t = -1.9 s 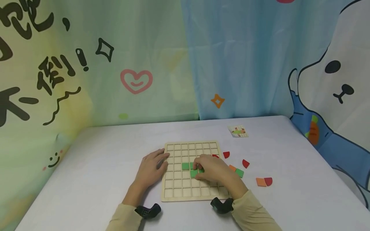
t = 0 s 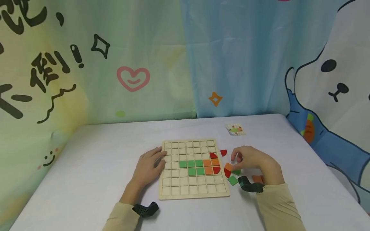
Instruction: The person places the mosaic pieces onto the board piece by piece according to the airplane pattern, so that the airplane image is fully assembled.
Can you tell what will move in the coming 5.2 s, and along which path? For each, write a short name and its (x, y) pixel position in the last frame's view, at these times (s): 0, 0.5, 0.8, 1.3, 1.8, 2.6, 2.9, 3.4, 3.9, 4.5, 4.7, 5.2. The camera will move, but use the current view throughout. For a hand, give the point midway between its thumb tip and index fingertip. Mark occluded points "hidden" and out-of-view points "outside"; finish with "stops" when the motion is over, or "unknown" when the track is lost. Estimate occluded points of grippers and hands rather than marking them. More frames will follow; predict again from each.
green square tile: (236, 172) (235, 168) (236, 168) (233, 162) (233, 162) (232, 161) (233, 160) stops

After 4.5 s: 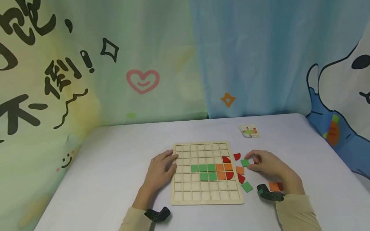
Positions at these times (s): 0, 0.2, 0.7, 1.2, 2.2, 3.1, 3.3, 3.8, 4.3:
green square tile: (245, 163) (244, 163) (244, 163) (244, 162) (244, 161) (246, 161) (246, 160) (237, 153) (221, 157)
right hand: (248, 163) (247, 162) (247, 161) (247, 162) (247, 161) (249, 160) (248, 159) (242, 153) (226, 157)

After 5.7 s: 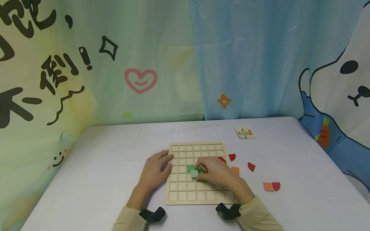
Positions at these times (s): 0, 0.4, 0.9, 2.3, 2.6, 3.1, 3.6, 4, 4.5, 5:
green square tile: (243, 186) (243, 186) (243, 186) (243, 186) (243, 186) (243, 186) (242, 187) (247, 184) (245, 177) (243, 165)
right hand: (199, 172) (198, 174) (197, 175) (200, 174) (203, 175) (225, 165) (246, 180) (247, 177) (248, 176) (246, 166)

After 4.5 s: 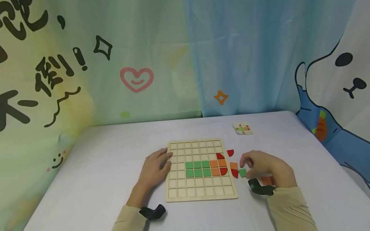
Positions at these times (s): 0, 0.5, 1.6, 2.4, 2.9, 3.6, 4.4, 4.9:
green square tile: (243, 173) (240, 161) (238, 160) (226, 154) (212, 157) (192, 166) (183, 172) (182, 173)
right hand: (246, 171) (244, 161) (242, 160) (231, 155) (216, 157) (198, 166) (189, 171) (188, 172)

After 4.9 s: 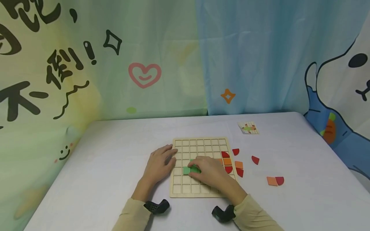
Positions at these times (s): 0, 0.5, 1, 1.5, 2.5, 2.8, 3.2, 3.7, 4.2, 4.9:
right hand: (192, 170) (192, 170) (192, 169) (192, 170) (192, 169) (205, 156) (233, 147) (236, 151) (238, 151) (234, 145)

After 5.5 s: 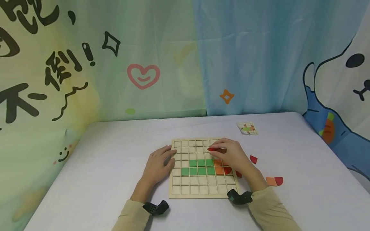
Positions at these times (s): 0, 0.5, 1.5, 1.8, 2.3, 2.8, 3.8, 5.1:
red quarter-circle tile: (211, 150) (199, 155) (189, 164) (188, 164) stops
right hand: (213, 149) (202, 154) (193, 162) (194, 162) (196, 166) (193, 166) (193, 166) (196, 159)

